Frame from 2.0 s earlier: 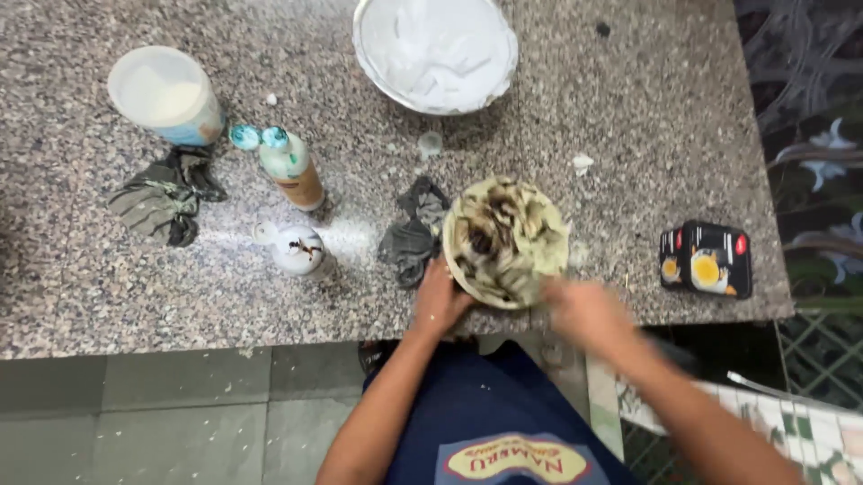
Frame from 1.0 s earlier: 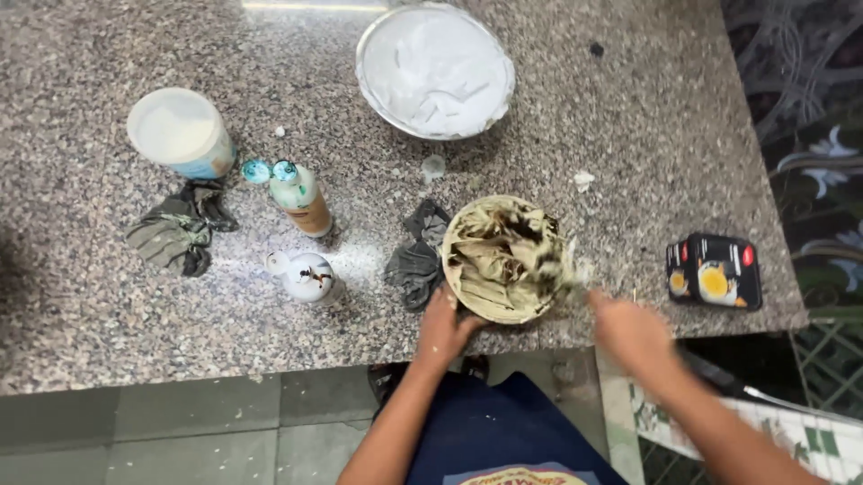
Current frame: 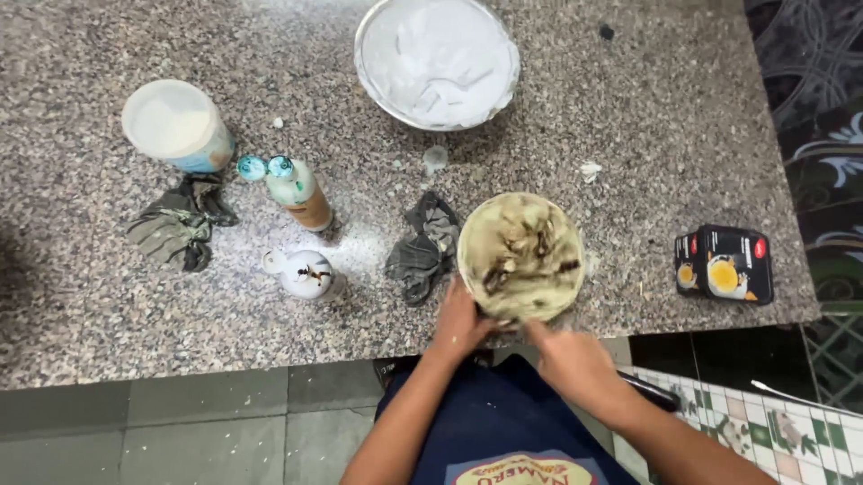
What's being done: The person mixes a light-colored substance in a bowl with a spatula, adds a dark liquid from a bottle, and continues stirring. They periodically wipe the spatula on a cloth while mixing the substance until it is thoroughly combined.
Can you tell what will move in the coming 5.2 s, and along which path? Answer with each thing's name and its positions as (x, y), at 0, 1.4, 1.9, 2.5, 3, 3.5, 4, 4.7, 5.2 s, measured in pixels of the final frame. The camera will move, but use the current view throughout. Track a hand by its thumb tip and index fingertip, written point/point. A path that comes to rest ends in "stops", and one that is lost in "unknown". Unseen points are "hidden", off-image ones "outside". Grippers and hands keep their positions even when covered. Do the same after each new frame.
small bowl of tan cream: (520, 257) (508, 263) (507, 269) (508, 274) (518, 269) (507, 275) (516, 276) (540, 270) (544, 281)
long black-handled spatula: (526, 325) (586, 298) (559, 313) (563, 318) (532, 338) (581, 312) (554, 313) (541, 340) (546, 349)
left hand: (498, 320)/(482, 265) (488, 334)/(462, 277) (474, 314)/(461, 270) (479, 321)/(467, 284) (493, 328)/(478, 285) (486, 350)/(468, 301) (502, 358)/(476, 291) (536, 316)/(515, 271) (535, 330)/(512, 275)
right hand: (549, 355)/(533, 328) (598, 336)/(595, 313) (579, 336)/(560, 317) (587, 343)/(560, 317) (558, 362)/(539, 334) (587, 351)/(591, 327) (572, 355)/(564, 332) (558, 361)/(551, 351) (565, 380)/(556, 364)

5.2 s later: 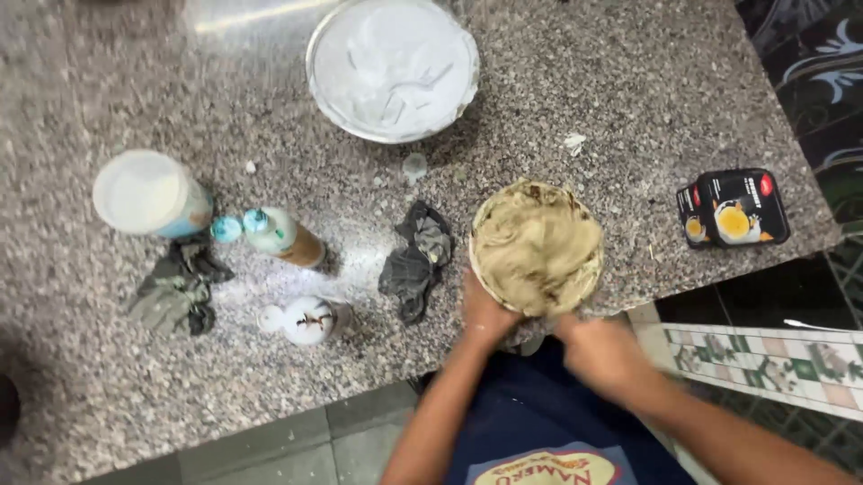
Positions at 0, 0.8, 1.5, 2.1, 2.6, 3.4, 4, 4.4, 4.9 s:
long black-handled spatula: (553, 317) (542, 321) (542, 318) (608, 286) (614, 288) (600, 306) (552, 331) (613, 294) (598, 294)
left hand: (538, 300)/(504, 250) (538, 316)/(500, 256) (539, 301)/(505, 250) (530, 324)/(501, 261) (531, 328)/(498, 260) (533, 320)/(501, 257) (545, 319)/(531, 266) (538, 336)/(516, 276) (532, 341)/(509, 273)
right hand: (577, 345)/(565, 330) (568, 334)/(553, 332) (563, 335)/(561, 329) (620, 289)/(619, 298) (625, 291)/(631, 304) (607, 322)/(600, 326) (568, 350)/(570, 346) (626, 302)/(631, 310) (614, 304)/(614, 310)

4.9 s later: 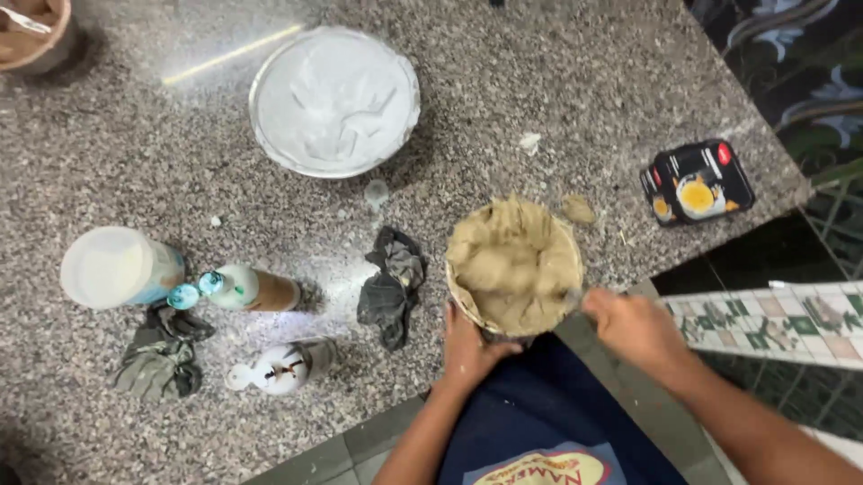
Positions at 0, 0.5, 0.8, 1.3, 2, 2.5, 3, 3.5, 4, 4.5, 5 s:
small bowl of tan cream: (514, 269) (519, 268) (523, 263) (526, 265) (515, 260) (518, 257) (522, 255) (523, 253) (508, 247) (504, 250) (497, 249)
long black-handled spatula: (574, 296) (577, 299) (587, 290) (588, 290) (552, 312) (543, 313) (538, 314) (525, 318) (598, 235) (569, 275) (615, 322)
left hand: (518, 353)/(485, 290) (524, 359)/(482, 289) (524, 346)/(486, 280) (526, 347)/(486, 284) (526, 357)/(489, 289) (527, 353)/(505, 285) (531, 344)/(501, 277) (532, 329)/(509, 271) (493, 334)/(458, 288) (467, 312)/(460, 292) (437, 290)/(444, 283)
right hand: (591, 305)/(593, 310) (591, 307)/(575, 308) (601, 298)/(599, 301) (601, 298)/(602, 304) (583, 339)/(562, 325) (573, 340)/(552, 325) (567, 340)/(553, 329) (535, 330)/(536, 324) (615, 293)/(617, 255) (579, 319)/(581, 278) (675, 380)/(665, 350)

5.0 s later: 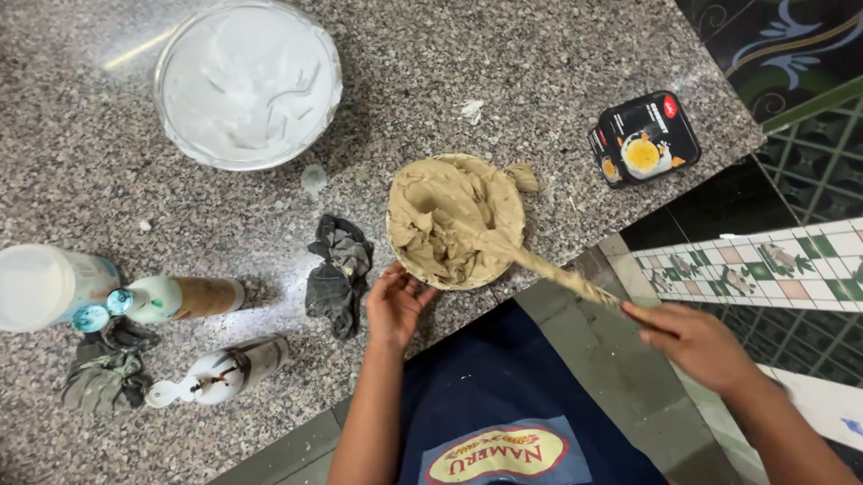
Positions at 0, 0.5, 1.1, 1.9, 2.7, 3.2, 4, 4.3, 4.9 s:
small bowl of tan cream: (456, 222) (452, 224) (422, 228) stops
long black-handled spatula: (577, 283) (555, 325) (542, 223) (592, 228) (561, 256) (478, 230) (446, 167) (459, 213) (501, 193)
crumpled dark grey cloth: (337, 275) (337, 275) (341, 264) (350, 255) (351, 257) (358, 290) (315, 338) (290, 357) (303, 382)
left hand: (394, 274)/(401, 265) (381, 268)/(399, 255) (323, 297)/(328, 284) (347, 295)/(326, 280) (371, 283)/(336, 264) (388, 302)/(360, 291) (387, 312)/(360, 298) (385, 310)/(359, 297) (325, 275)/(349, 266)
right hand: (637, 334)/(626, 305) (580, 340)/(588, 361) (554, 240)/(562, 252) (601, 244)/(600, 261) (589, 290)/(583, 298) (503, 280)/(499, 251) (468, 174)/(471, 181) (484, 207)/(477, 210) (558, 200)/(525, 190)

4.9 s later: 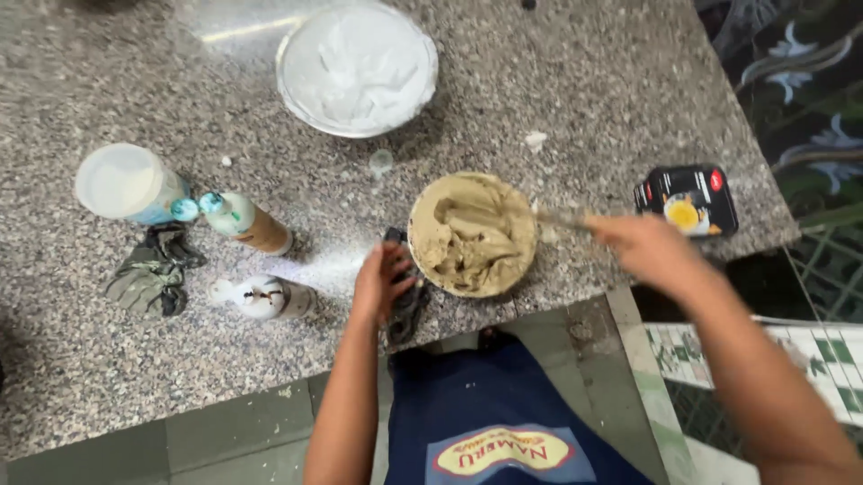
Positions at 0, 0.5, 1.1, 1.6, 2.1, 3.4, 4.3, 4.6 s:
small bowl of tan cream: (472, 234) (491, 238) (504, 236) (503, 235) (520, 237) (522, 234) (512, 237) (515, 240)
long black-handled spatula: (560, 220) (549, 310) (579, 265) (595, 258) (557, 299) (605, 259) (586, 253) (579, 264)
crumpled dark grey cloth: (403, 286) (418, 265) stops
left hand: (376, 246)/(396, 247) (400, 247)/(442, 254) (422, 275)/(458, 284) (409, 231)/(446, 239) (448, 262)/(470, 264) (501, 308)/(485, 248) (490, 288)/(476, 242) (500, 289)/(482, 243)
right hand: (610, 239)/(582, 223) (576, 352)/(578, 333) (606, 318)/(604, 287) (643, 293)/(631, 270) (591, 327)/(583, 309) (642, 282)/(638, 266) (635, 301)/(624, 281) (629, 293)/(611, 278)

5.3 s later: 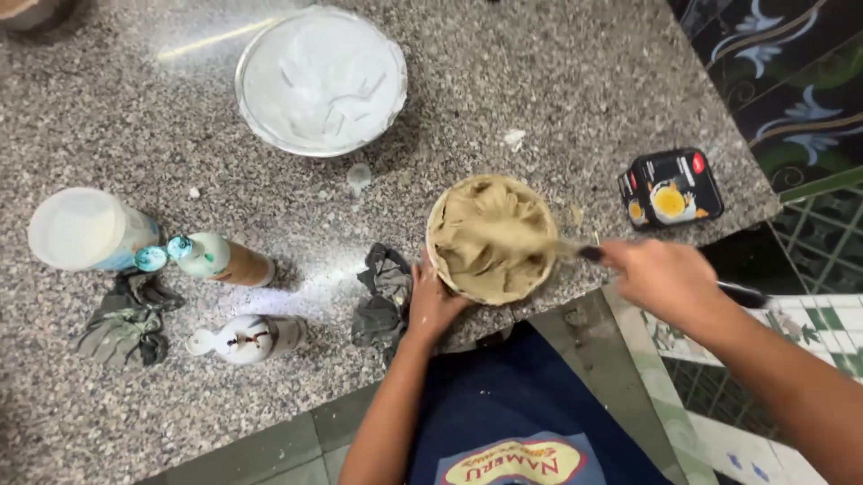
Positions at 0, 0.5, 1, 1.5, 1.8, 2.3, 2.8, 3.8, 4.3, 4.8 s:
small bowl of tan cream: (491, 240) (507, 239) (508, 244) (523, 245) (526, 249) (520, 241) (525, 250) (516, 251) (513, 243) (520, 254)
long black-handled spatula: (569, 248) (525, 309) (576, 260) (523, 313) (541, 317) (598, 264) (528, 318) (526, 318) (584, 268) (546, 323)
left hand: (482, 299)/(448, 245) (510, 289)/(493, 247) (503, 330)/(470, 265) (519, 298)/(512, 272) (527, 301)/(514, 255) (517, 324)/(483, 263) (522, 298)/(509, 252) (515, 306)/(495, 258) (502, 324)/(475, 263) (510, 305)/(498, 257)
right hand: (618, 291)/(608, 273) (561, 330)/(563, 328) (610, 299)/(607, 286) (550, 337)/(552, 333) (565, 340)/(566, 332) (624, 283)/(625, 287) (552, 346)/(554, 336) (568, 342)/(562, 326) (598, 292)/(597, 296) (573, 350)/(560, 332)

